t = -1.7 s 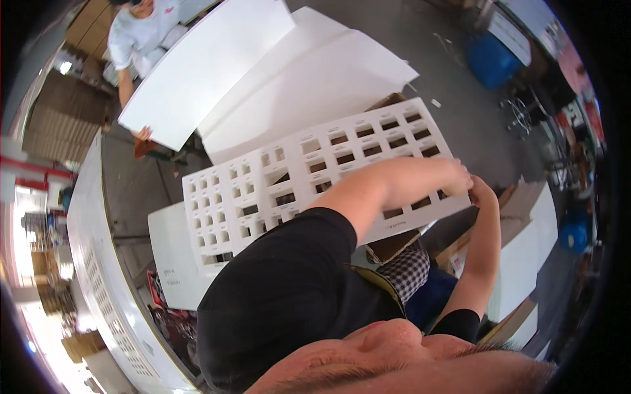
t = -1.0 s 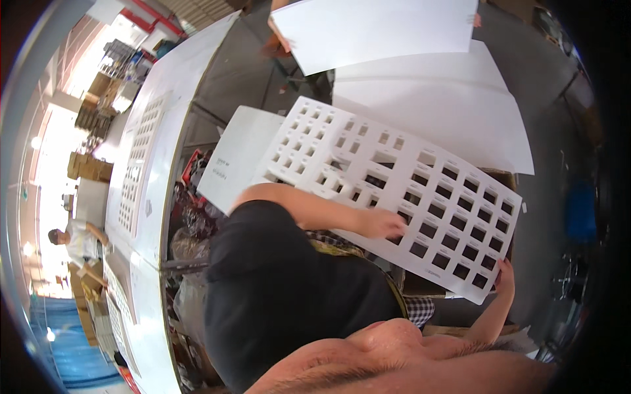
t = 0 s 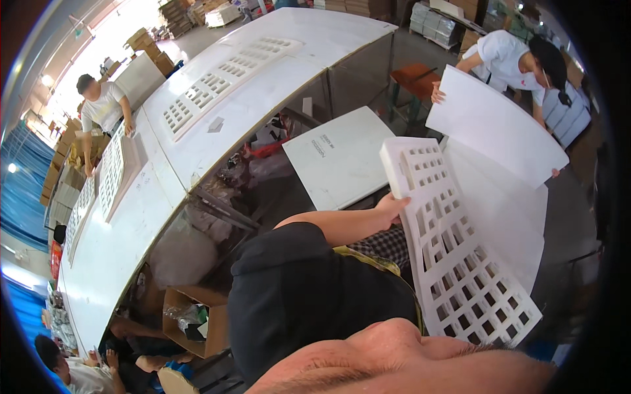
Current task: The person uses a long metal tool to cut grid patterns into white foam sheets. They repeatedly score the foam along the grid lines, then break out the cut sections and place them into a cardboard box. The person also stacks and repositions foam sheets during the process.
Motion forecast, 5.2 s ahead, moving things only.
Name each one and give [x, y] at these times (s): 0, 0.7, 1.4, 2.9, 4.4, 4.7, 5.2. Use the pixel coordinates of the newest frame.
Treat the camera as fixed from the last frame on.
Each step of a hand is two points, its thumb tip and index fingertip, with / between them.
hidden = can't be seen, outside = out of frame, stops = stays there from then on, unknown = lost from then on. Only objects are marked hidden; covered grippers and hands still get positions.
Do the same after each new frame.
white sheet stack with rectangular cutouts: [449, 241] [465, 204] [460, 173] [398, 239] [388, 265] [418, 243] [470, 263]
left hand: [408, 199]/[408, 195] [424, 170]/[426, 167] [383, 106]/[385, 106] [254, 297]/[261, 280] [330, 333]/[333, 327] [320, 322]/[328, 316] [414, 393]/[415, 383]
right hand: [497, 352]/[495, 354] [500, 353]/[500, 354] [549, 326]/[547, 326] [575, 297]/[578, 286] [488, 378]/[513, 357] outside outside

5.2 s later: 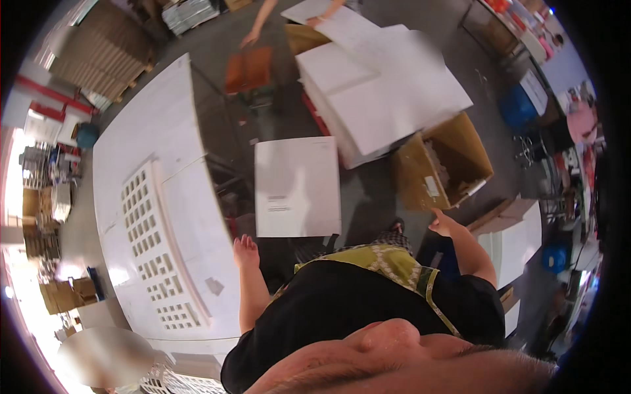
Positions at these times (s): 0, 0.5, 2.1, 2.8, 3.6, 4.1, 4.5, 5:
left hand: [237, 243]/[239, 239] [401, 192]/[399, 192] [377, 190]/[380, 186] [377, 201]/[374, 199] [381, 195]/[376, 193] [370, 224]/[368, 221] [380, 194]/[379, 190] [356, 132]/[353, 127]
right hand: [431, 227]/[434, 208] [438, 278]/[438, 272] [388, 265]/[386, 265] [437, 238]/[438, 243] [421, 256]/[422, 257] [430, 224]/[433, 218] [428, 227]/[430, 227] [406, 204]/[407, 199]

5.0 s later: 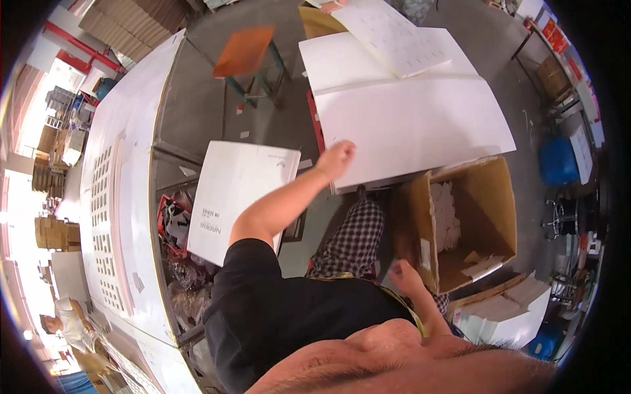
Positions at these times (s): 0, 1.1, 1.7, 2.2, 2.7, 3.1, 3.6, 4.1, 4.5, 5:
white sheet stack with small printed labels: [414, 126] [412, 122] [411, 121] [404, 118] [417, 117] [422, 117] [408, 122] [381, 122] [384, 108] [383, 82]
left hand: [353, 157]/[351, 149] [342, 85]/[328, 89] [341, 91]/[325, 88] [318, 88]/[321, 97] [334, 95]/[321, 93] [342, 91]/[331, 87] [331, 118]/[319, 110] [307, 132]/[295, 123] [297, 118]/[278, 107] [275, 110]/[271, 98]
right hand: [391, 274]/[395, 266] [401, 163]/[389, 159] [402, 164]/[391, 164] [401, 161]/[391, 161] [399, 159]/[388, 157] [402, 164]/[403, 169] [411, 83]/[416, 73] [397, 72]/[402, 76] [432, 54]/[436, 61] [433, 48]/[444, 52]

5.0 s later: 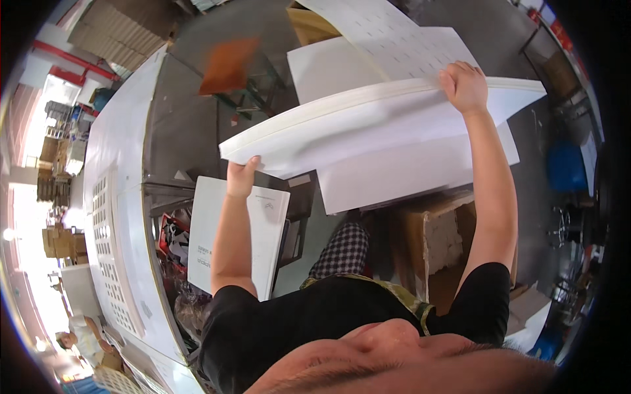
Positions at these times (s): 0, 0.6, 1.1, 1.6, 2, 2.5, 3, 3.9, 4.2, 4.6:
white sheet stack with small printed labels: [380, 123] [373, 123] [381, 132] [402, 131] [393, 125] [367, 128] [353, 132] [327, 284] [308, 282] [291, 271]
left hand: [257, 154]/[252, 139] [257, 147]/[245, 136] [214, 139]/[213, 137] [206, 137]/[208, 127] [212, 136]/[213, 136] [216, 132]/[218, 122] [198, 136]/[210, 124] [122, 246]/[133, 217] [139, 255]/[150, 235] [140, 260]/[149, 238]
right hand: [444, 74]/[457, 80] [462, 93]/[470, 73] [429, 128]/[448, 108] [533, 127]/[536, 120] [557, 142]/[536, 124] [559, 153]/[543, 134] [559, 151]/[548, 138] [594, 230]/[588, 203] [568, 241]/[561, 227] [571, 234]/[562, 220]

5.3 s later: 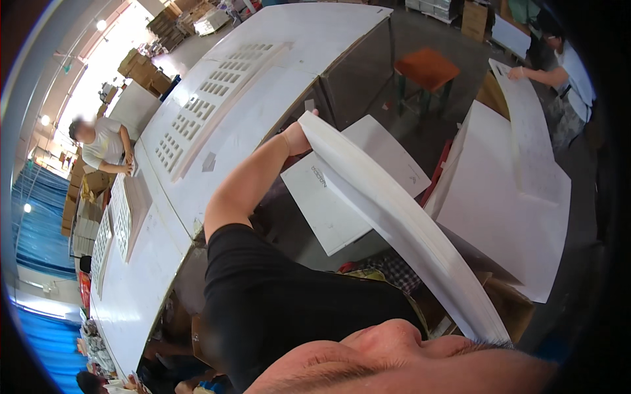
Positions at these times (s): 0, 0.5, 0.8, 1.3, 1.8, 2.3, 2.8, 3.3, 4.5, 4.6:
white sheet stack with small printed labels: [414, 227] [389, 266] [395, 275] [415, 294] [481, 279] [448, 283] [442, 284] [438, 274] [459, 289] [463, 288]
left hand: [320, 116]/[330, 129] [318, 173]/[314, 180] [321, 176]/[318, 183] [331, 161]/[334, 168] [388, 129]/[391, 136] [368, 162]/[375, 162] [360, 171]/[369, 165] [359, 155]/[355, 160] [350, 143]/[356, 141] [351, 144]/[357, 140]
right hand: [526, 380]/[527, 365] outside/[513, 384] outside/[508, 391] outside/[505, 392] unknown

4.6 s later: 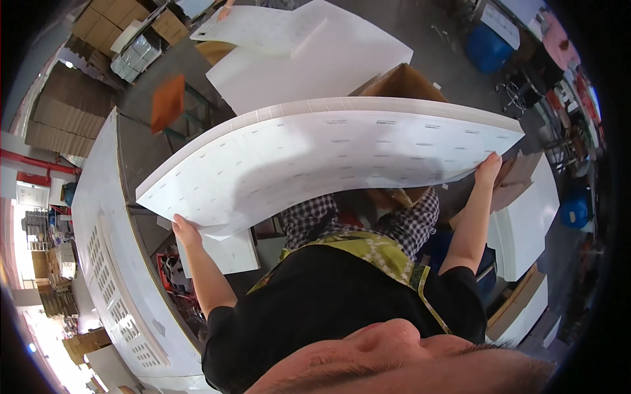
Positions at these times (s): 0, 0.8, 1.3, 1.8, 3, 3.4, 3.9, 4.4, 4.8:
white sheet stack with small printed labels: [325, 153] [352, 145] [353, 159] [360, 152] [359, 150] [352, 156] [348, 153] [353, 146] [348, 146]
left hand: [173, 214]/[176, 206] [225, 170]/[226, 184] [234, 163]/[220, 171] [322, 111]/[314, 119] [318, 103]/[309, 97] [234, 165]/[223, 160] [261, 174]/[245, 167] [250, 148]/[245, 155] [241, 144]/[239, 151]
right hand: [495, 149]/[488, 143] [453, 91]/[458, 104] [444, 99]/[454, 113] [444, 100]/[451, 115] [453, 160]/[443, 162] [458, 159]/[451, 162] [460, 154]/[453, 158] [462, 157]/[455, 161] [459, 152]/[451, 155]

